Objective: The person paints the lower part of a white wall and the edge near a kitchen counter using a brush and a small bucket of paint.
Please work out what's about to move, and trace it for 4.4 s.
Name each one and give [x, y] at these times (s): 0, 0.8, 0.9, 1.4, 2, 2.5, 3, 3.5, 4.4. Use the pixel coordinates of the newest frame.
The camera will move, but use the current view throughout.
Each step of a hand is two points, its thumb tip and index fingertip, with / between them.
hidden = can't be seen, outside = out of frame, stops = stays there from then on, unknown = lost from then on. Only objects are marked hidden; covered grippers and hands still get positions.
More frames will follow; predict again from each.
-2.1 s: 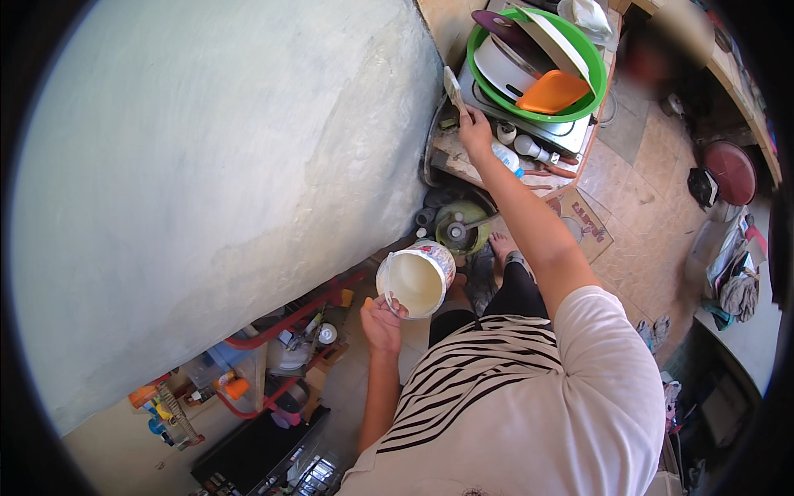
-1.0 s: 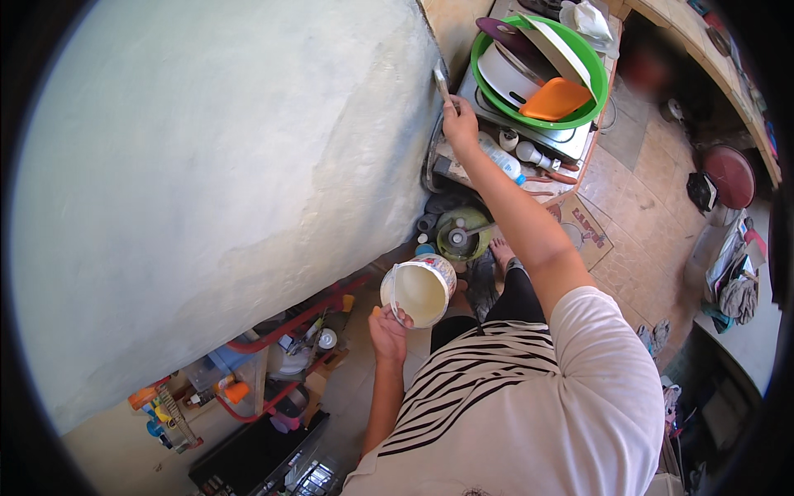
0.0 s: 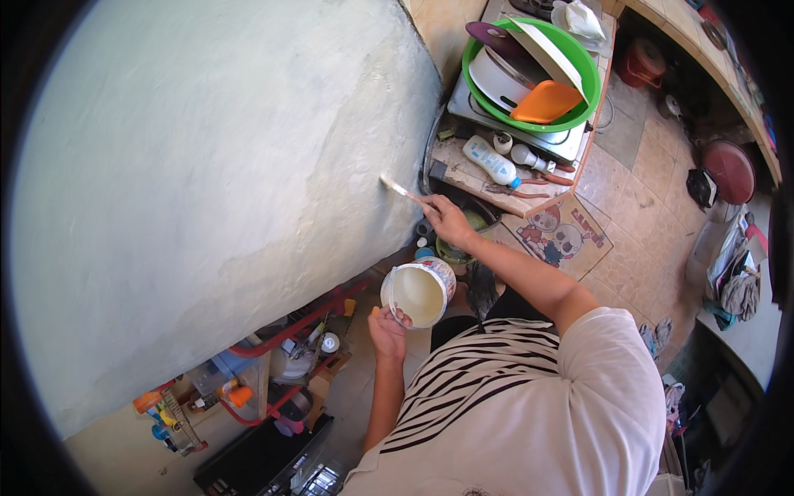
wooden paintbrush with red tip: [403, 192] [426, 121] [404, 157] [454, 112] [418, 113] [439, 82] [436, 131] [403, 190] [407, 124]
right hand: [427, 208]/[422, 201] [442, 142]/[443, 133] [428, 173]/[427, 163] [453, 118]/[452, 122] [433, 138]/[434, 125] [451, 106]/[451, 97] [452, 153]/[452, 144] [428, 201]/[423, 191] [423, 150]/[421, 138]

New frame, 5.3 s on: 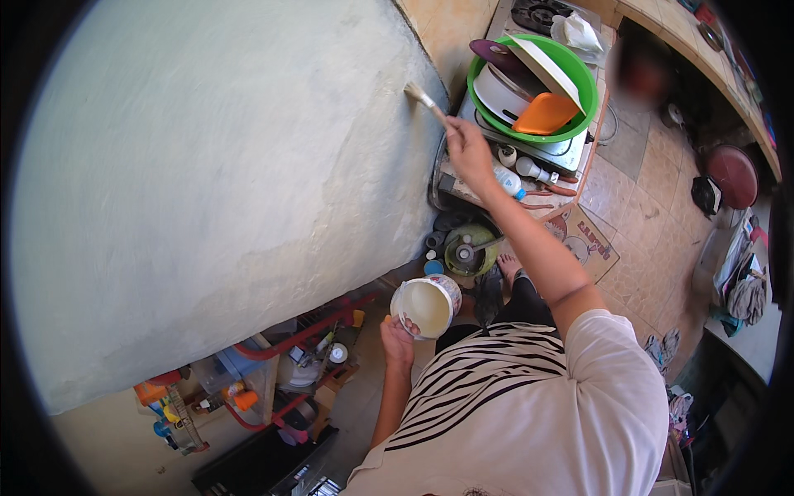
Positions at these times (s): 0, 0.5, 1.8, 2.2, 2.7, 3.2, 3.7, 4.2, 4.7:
wooden paintbrush with red tip: [431, 105] [445, 129] [451, 106] [431, 81] [423, 213] [391, 277] [386, 281] stops
small white paint bucket: [426, 306] [426, 302] [425, 301] [424, 302] [425, 292] [446, 280] [443, 284] stops
left hand: [385, 316]/[404, 315] [385, 315]/[404, 314] [383, 311]/[402, 311] [383, 310]/[402, 309] [386, 301]/[404, 299] [398, 284]/[415, 272] [397, 284]/[415, 275] [391, 288]/[408, 281] [392, 288]/[409, 282]
right hand: [448, 136]/[448, 124] [461, 154]/[459, 145] [467, 109]/[467, 119] [445, 83]/[447, 89] [446, 223]/[441, 222] [408, 279]/[412, 265] [458, 221]/[459, 219] [565, 129]/[560, 135] [586, 114]/[583, 119]

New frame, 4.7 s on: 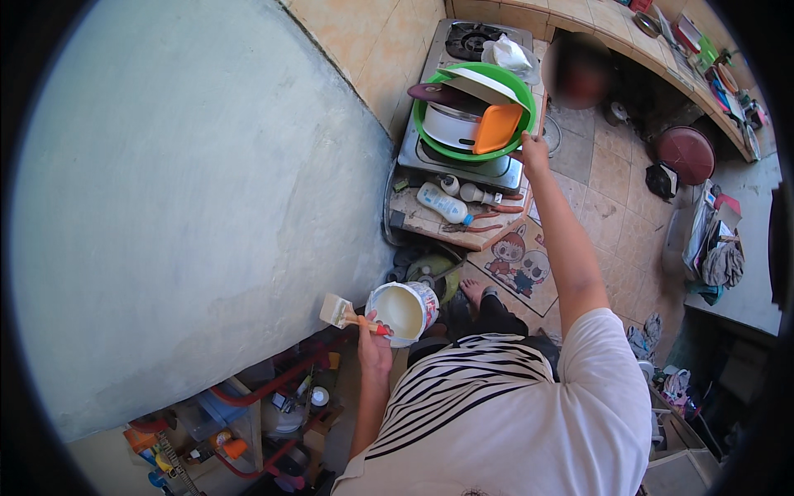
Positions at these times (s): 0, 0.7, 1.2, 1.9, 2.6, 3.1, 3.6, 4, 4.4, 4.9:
wooden paintbrush with red tip: [350, 316] [353, 314] [352, 313] [353, 314] [355, 314] [358, 304] [357, 295] [402, 267] [375, 300] [379, 280]
small white paint bucket: [402, 312] [401, 312] [401, 312] [401, 313] [401, 314] [401, 308] [401, 293] [377, 318] [361, 314] [350, 293]
green basin of dishes: [474, 112] [472, 103] [471, 98] stops
left hand: [358, 319]/[374, 313] [359, 317]/[375, 312] [360, 318]/[376, 313] [362, 319]/[377, 313] [363, 319]/[379, 313] [370, 308]/[387, 301] [367, 304]/[382, 296] [355, 308]/[370, 310] [325, 306]/[346, 304] [303, 286]/[329, 283]
right hand: [522, 130]/[520, 135] [518, 125]/[515, 133] [516, 118]/[511, 126] [513, 114]/[509, 122] [512, 114]/[510, 121] [401, 300]/[406, 290] [390, 301]/[388, 299] [436, 268]/[434, 265] [393, 290]/[396, 285] [363, 269]/[371, 267]

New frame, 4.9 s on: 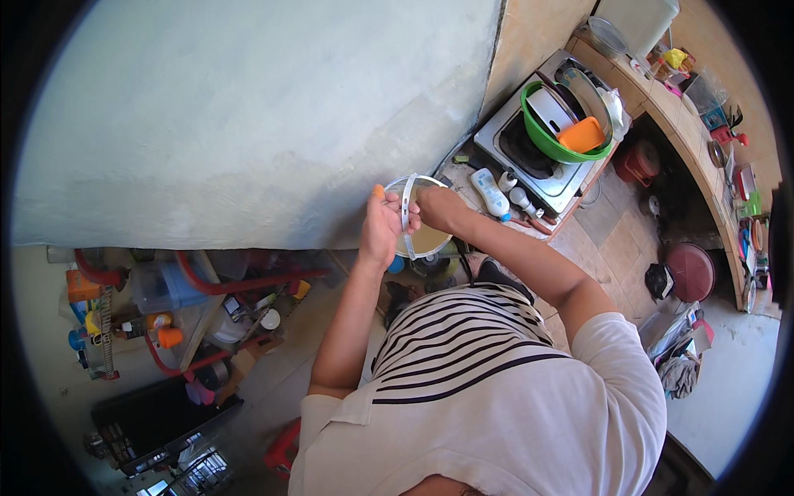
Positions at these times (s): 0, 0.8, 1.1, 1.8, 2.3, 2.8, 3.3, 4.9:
wooden paintbrush with red tip: [442, 219] [452, 199] [451, 205] [460, 209] [468, 197] [500, 142] [501, 94] [526, 1]
small white paint bucket: [416, 217] [424, 210] [430, 209] [442, 214] [447, 213] [433, 222] [420, 239] [409, 255]
left hand: [374, 188]/[397, 198] [380, 181]/[402, 194] [382, 184]/[405, 196] [390, 191]/[413, 201] [389, 191]/[411, 202] [374, 207]/[399, 216] [363, 228]/[386, 237] [357, 244]/[378, 252]
right hand: [419, 207]/[425, 209] [476, 176]/[471, 194] [490, 185]/[479, 202] [496, 194]/[485, 208] [512, 187]/[496, 199] [536, 148]/[523, 153] [529, 97]/[517, 101] outside/[546, 3]

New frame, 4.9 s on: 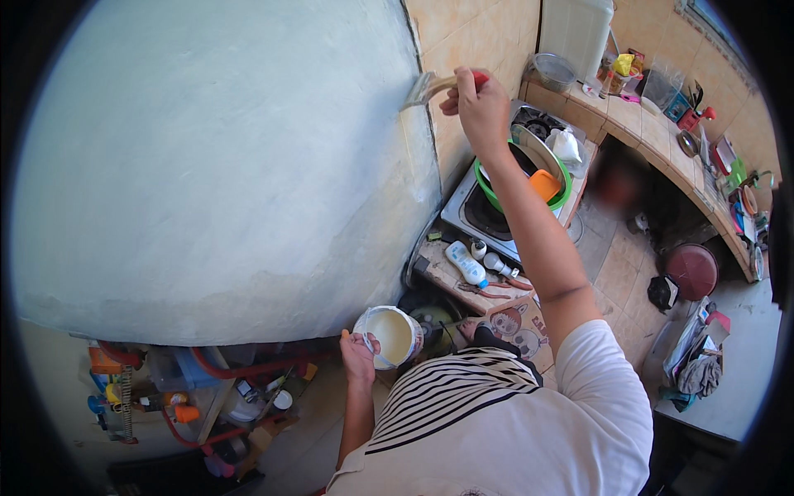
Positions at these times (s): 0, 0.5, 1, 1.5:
wooden paintbrush with red tip: [435, 86] [452, 94] [423, 47] [441, 35]
right hand: [462, 70]/[456, 79] [474, 77]/[472, 87] [431, 25]/[440, 37] [500, 46]/[481, 44]

